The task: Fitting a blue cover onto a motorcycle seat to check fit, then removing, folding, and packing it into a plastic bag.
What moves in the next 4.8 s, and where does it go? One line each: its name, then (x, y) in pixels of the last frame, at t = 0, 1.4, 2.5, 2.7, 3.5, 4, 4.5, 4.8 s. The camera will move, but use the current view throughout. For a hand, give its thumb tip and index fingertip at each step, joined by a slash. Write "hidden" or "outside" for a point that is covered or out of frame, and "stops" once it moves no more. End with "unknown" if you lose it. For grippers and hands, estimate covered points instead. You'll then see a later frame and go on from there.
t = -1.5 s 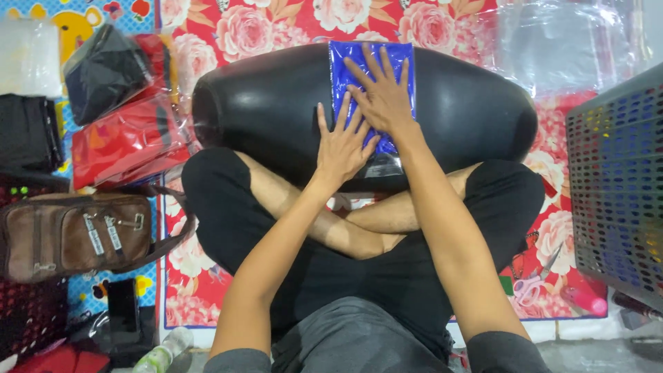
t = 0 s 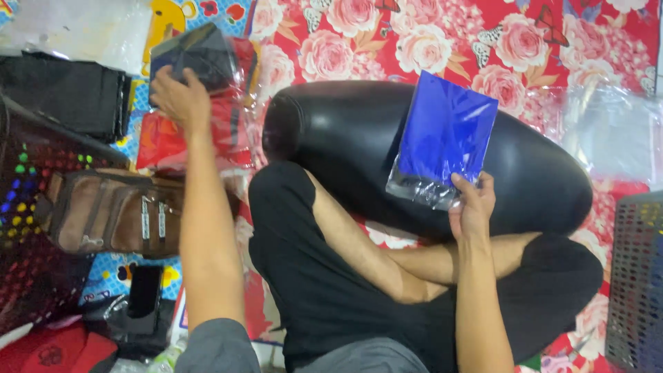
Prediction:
black seat cover in clear plastic bag: (197, 60) (210, 69) (198, 59) (194, 65) (212, 55) (217, 58) (208, 53) (202, 57)
left hand: (184, 69)/(170, 68) (171, 58)/(167, 65) (191, 72)/(197, 90) (195, 73)/(208, 84) (246, 27)/(256, 37) (160, 44)/(138, 45) (161, 65)/(161, 69) (140, 70)/(114, 78)

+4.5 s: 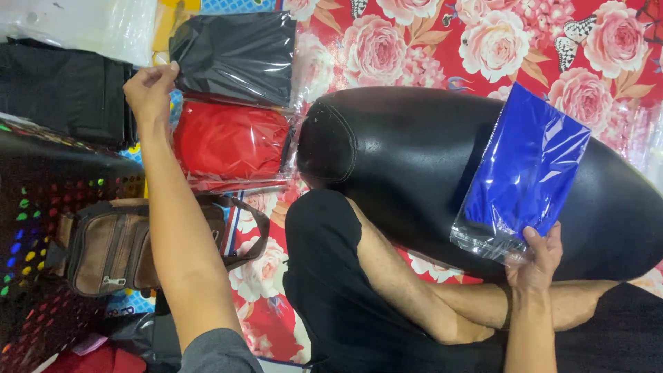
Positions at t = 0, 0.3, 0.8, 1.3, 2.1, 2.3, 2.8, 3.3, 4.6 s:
blue seat cover in clear plastic bag: (524, 171) (522, 169) (523, 170) (526, 173) (526, 174) (529, 176) (453, 160) (308, 103) (232, 47)
black seat cover in clear plastic bag: (234, 57) (233, 77) stops
left hand: (174, 64)/(174, 68) (150, 75)/(120, 84) (282, 193)/(249, 134) (245, 188)/(245, 136) (212, 179)/(242, 135) (249, 211)/(249, 139) (409, 213)/(413, 173) (320, 130)/(295, 113) (260, 60)/(242, 73)
right hand: (528, 229)/(541, 216) (528, 229)/(540, 213) (526, 232)/(541, 221) (528, 236)/(544, 226) (529, 234)/(543, 228) (532, 227)/(548, 224) (481, 223)/(519, 194) (483, 169)/(484, 166) (486, 177)/(485, 181)

